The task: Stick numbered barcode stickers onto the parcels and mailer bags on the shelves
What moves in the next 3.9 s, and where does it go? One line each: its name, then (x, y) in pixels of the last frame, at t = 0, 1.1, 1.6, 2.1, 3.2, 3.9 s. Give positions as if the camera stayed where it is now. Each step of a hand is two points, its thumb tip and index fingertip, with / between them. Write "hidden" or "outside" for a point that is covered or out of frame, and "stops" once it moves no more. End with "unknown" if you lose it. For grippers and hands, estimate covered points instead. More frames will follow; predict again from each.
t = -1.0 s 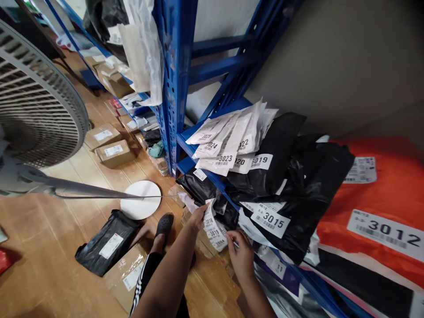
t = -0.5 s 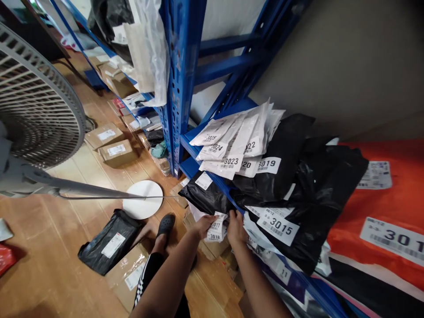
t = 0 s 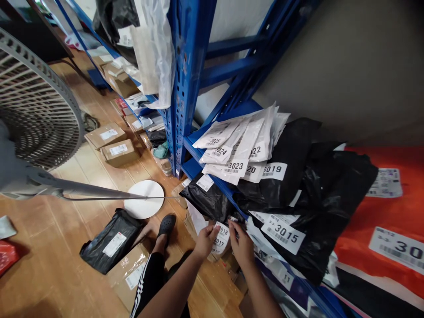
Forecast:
strip of numbered barcode stickers: (217, 240) (198, 246) (195, 232) (193, 232) (206, 207) outside
small black mailer bag: (209, 198) (209, 198) (209, 198) (209, 198) (217, 200) (206, 239)
barcode sticker numbered 3018: (223, 231) (216, 212) (217, 213) (216, 213) (226, 214) (212, 258)
left hand: (221, 226)/(218, 235) (207, 231)/(200, 235) (207, 226)/(206, 226) (200, 236)/(199, 230) (215, 214)/(213, 209) outside
right hand: (226, 226)/(225, 221) (215, 208)/(229, 202) (220, 216)/(233, 213) (227, 214)/(232, 216) (239, 218)/(235, 225) outside

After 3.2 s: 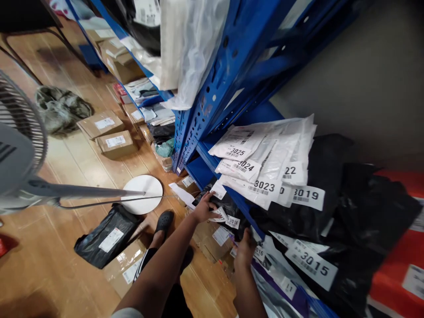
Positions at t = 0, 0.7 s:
strip of numbered barcode stickers: (211, 212) outside
small black mailer bag: (225, 208) (227, 264)
barcode sticker numbered 3018: (233, 222) (232, 284)
left hand: (221, 219)/(218, 214) outside
right hand: (245, 226)/(240, 231) outside

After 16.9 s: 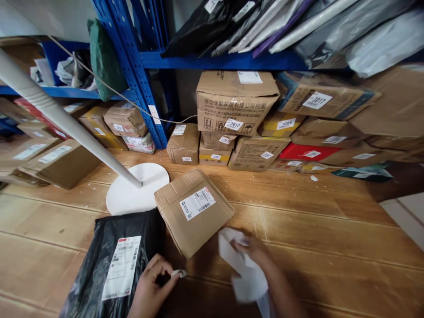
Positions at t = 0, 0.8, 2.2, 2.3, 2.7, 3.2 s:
strip of numbered barcode stickers: (244, 268) (291, 247) (291, 247) (291, 247) (291, 247) hidden
flat brown cardboard box with white label: (194, 210) (194, 209) (194, 211) (195, 210) (198, 212) (190, 187)
small white barcode sticker: (178, 274) (208, 253) hidden hidden hidden hidden
left hand: (178, 270)/(170, 279) (193, 264)/(193, 244) (186, 266)/(201, 239) (186, 263)/(188, 237) (176, 225)/(184, 223) (163, 200)/(160, 190)
right hand: (235, 243)/(243, 243) (212, 249)/(209, 250) (217, 237)/(216, 233) (236, 222)/(235, 217) (231, 200)/(222, 202) (219, 187)/(216, 176)

